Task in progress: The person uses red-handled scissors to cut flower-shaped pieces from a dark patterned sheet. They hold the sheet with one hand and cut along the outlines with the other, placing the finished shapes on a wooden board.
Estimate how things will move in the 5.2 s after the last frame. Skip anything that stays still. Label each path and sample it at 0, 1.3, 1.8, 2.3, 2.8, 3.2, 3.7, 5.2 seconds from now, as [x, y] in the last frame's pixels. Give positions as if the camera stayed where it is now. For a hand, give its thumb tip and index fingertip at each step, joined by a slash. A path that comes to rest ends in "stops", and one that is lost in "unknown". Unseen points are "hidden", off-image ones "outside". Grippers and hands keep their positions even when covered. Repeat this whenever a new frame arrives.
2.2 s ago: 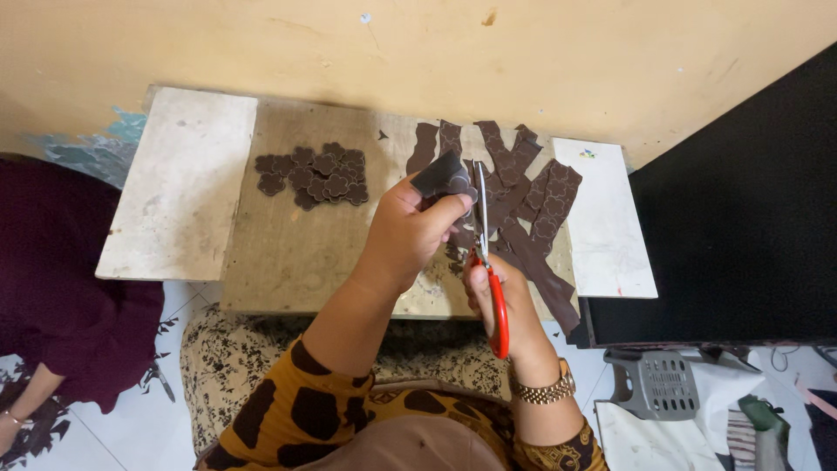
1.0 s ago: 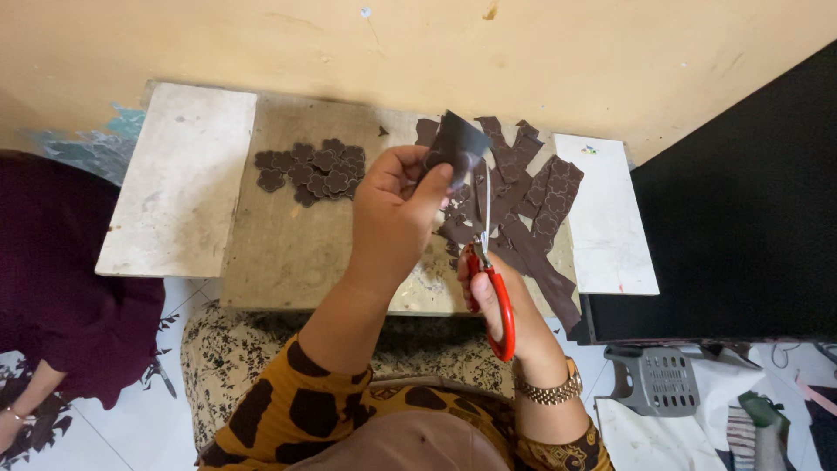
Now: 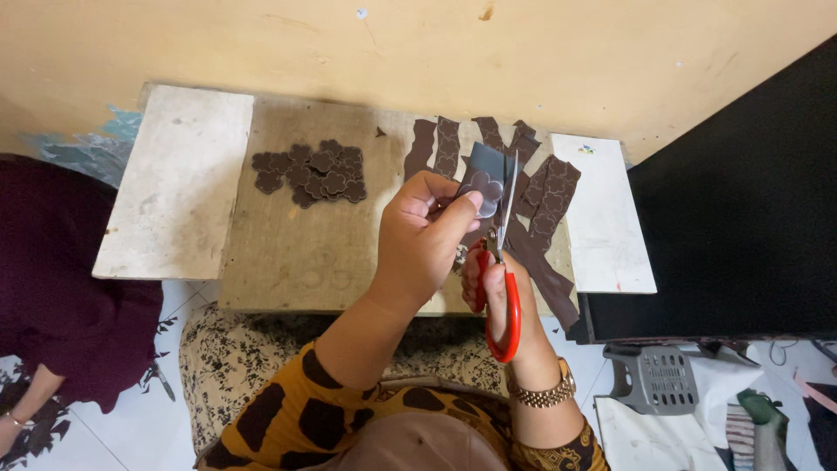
red-handled scissors: [498, 258] [491, 260] [490, 262] [487, 259] [489, 261] [489, 261] [491, 258] [481, 261]
dark flower-outlined fabric piece: [483, 181] [467, 186] [466, 186] [463, 182] [460, 183] [462, 183] [472, 173] [461, 181]
right hand: [499, 267]/[471, 281] [490, 276]/[463, 282] [490, 281]/[461, 282] [486, 271]/[465, 289] [485, 274]/[476, 294] [484, 275]/[473, 290] [487, 268]/[469, 288] [477, 272]/[466, 295]

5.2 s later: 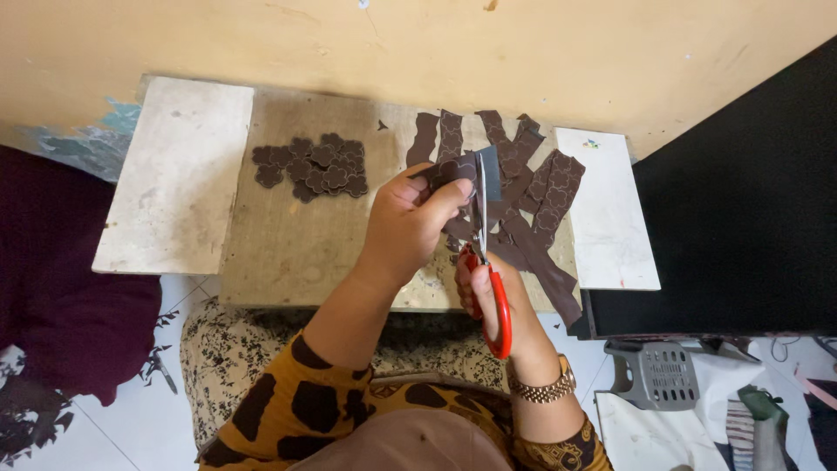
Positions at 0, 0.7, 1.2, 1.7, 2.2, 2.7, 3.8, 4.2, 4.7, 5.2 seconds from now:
dark flower-outlined fabric piece: [464, 175] [465, 180] [465, 181] [469, 187] [464, 189] [463, 196] [479, 195] [478, 190] [471, 193] [469, 196]
left hand: [464, 185]/[468, 185] [464, 193]/[471, 195] [464, 194]/[469, 199] [466, 200]/[473, 198] [458, 201]/[465, 197] [459, 208]/[465, 207] [475, 208]/[472, 214] [474, 208]/[467, 213] [464, 198]/[465, 201] [467, 197]/[465, 206]
right hand: [479, 267]/[468, 291] [488, 273]/[461, 284] [482, 273]/[466, 285] [489, 278]/[467, 289] [484, 279]/[475, 299] [480, 286]/[470, 297] [496, 274]/[468, 288] [488, 267]/[473, 286] [485, 270]/[472, 290] [478, 269]/[465, 285]

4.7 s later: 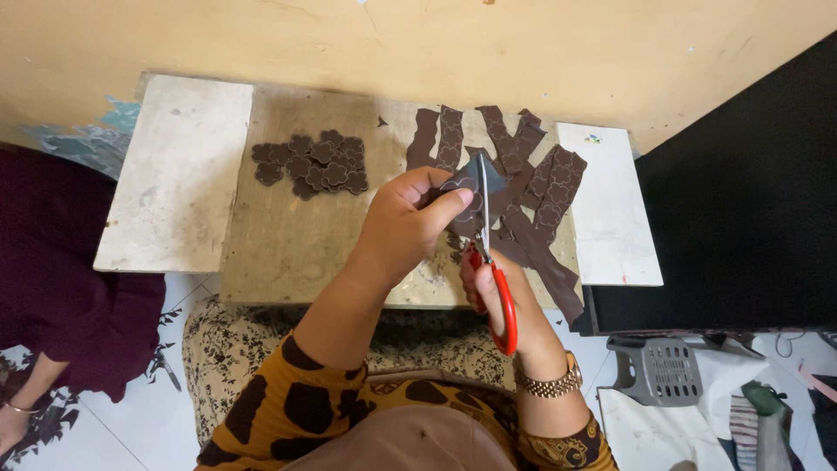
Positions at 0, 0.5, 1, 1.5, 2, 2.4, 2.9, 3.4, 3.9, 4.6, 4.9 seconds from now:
dark flower-outlined fabric piece: [471, 190] [469, 192] [466, 195] [454, 203] [466, 186] [460, 190] [455, 190] [458, 181] stops
right hand: [485, 267]/[473, 287] [478, 266]/[466, 282] [481, 272]/[474, 293] [472, 276]/[476, 295] [483, 265]/[471, 284] [482, 270]/[465, 285] [482, 269]/[475, 293] [483, 269]/[461, 288] [480, 273]/[456, 278] [479, 271]/[461, 277] [480, 262]/[465, 281]

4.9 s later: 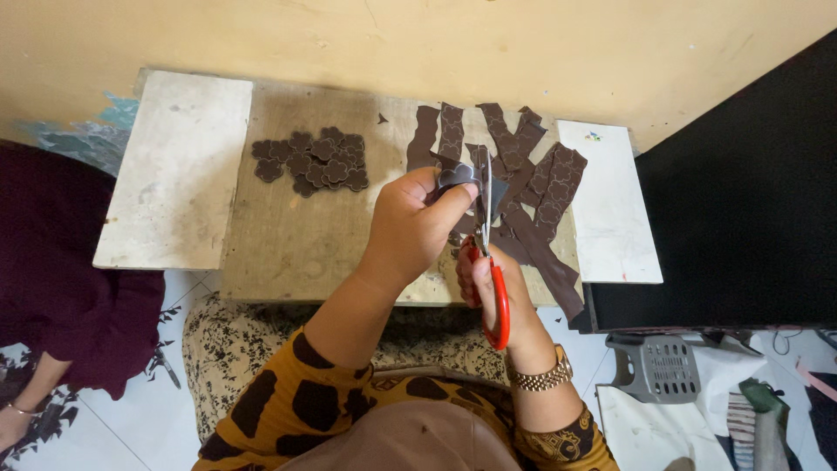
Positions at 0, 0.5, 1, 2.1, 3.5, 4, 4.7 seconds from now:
dark flower-outlined fabric piece: [460, 178] [461, 175] [461, 173] [455, 181] [468, 194] [472, 194] [463, 196]
right hand: [481, 259]/[467, 277] [473, 257]/[462, 275] [483, 263]/[463, 273] [481, 272]/[477, 291] [489, 276]/[465, 286] [490, 263]/[463, 275] [485, 269]/[468, 275]

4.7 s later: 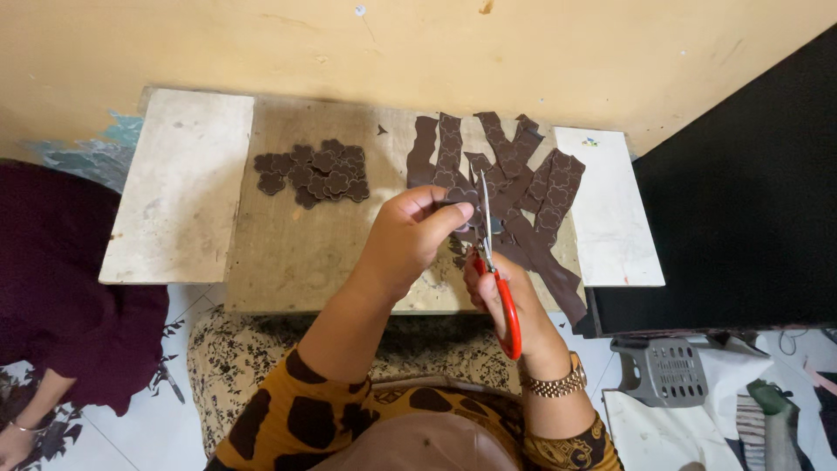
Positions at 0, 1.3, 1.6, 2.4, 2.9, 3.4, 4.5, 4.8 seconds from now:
dark flower-outlined fabric piece: [462, 205] [456, 198] [450, 195] [445, 201] [443, 202] [452, 194] [448, 197] [445, 197]
left hand: [463, 210]/[469, 207] [456, 201]/[460, 198] [449, 199]/[453, 196] [449, 204]/[451, 210] [450, 206]/[452, 210] [458, 208]/[467, 204] [451, 212]/[452, 219] [451, 212]/[452, 219]
right hand: [485, 277]/[469, 283] [478, 271]/[468, 289] [476, 267]/[471, 293] [473, 281]/[462, 295] [477, 283]/[469, 303] [484, 281]/[471, 297] [474, 282]/[467, 295] [475, 280]/[472, 300]

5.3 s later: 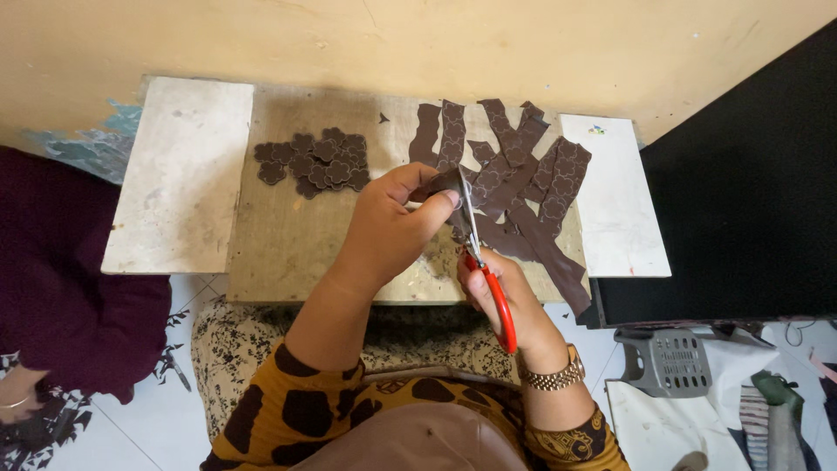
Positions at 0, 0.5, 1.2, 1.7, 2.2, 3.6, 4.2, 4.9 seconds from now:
dark flower-outlined fabric piece: [443, 186] [453, 190] [460, 198] [470, 201] [468, 204] [446, 198] [436, 191] hidden
left hand: [453, 193]/[455, 193] [460, 202]/[461, 204] [466, 207]/[468, 204] [476, 208]/[474, 208] [467, 202]/[464, 197] [447, 190]/[450, 187] [421, 187]/[435, 176] [347, 184]/[307, 157]
right hand: [471, 273]/[473, 289] [483, 273]/[469, 290] [486, 274]/[467, 288] [490, 263]/[469, 278] [491, 278]/[460, 284] [475, 269]/[474, 290] [461, 254]/[456, 265] [471, 253]/[467, 278]

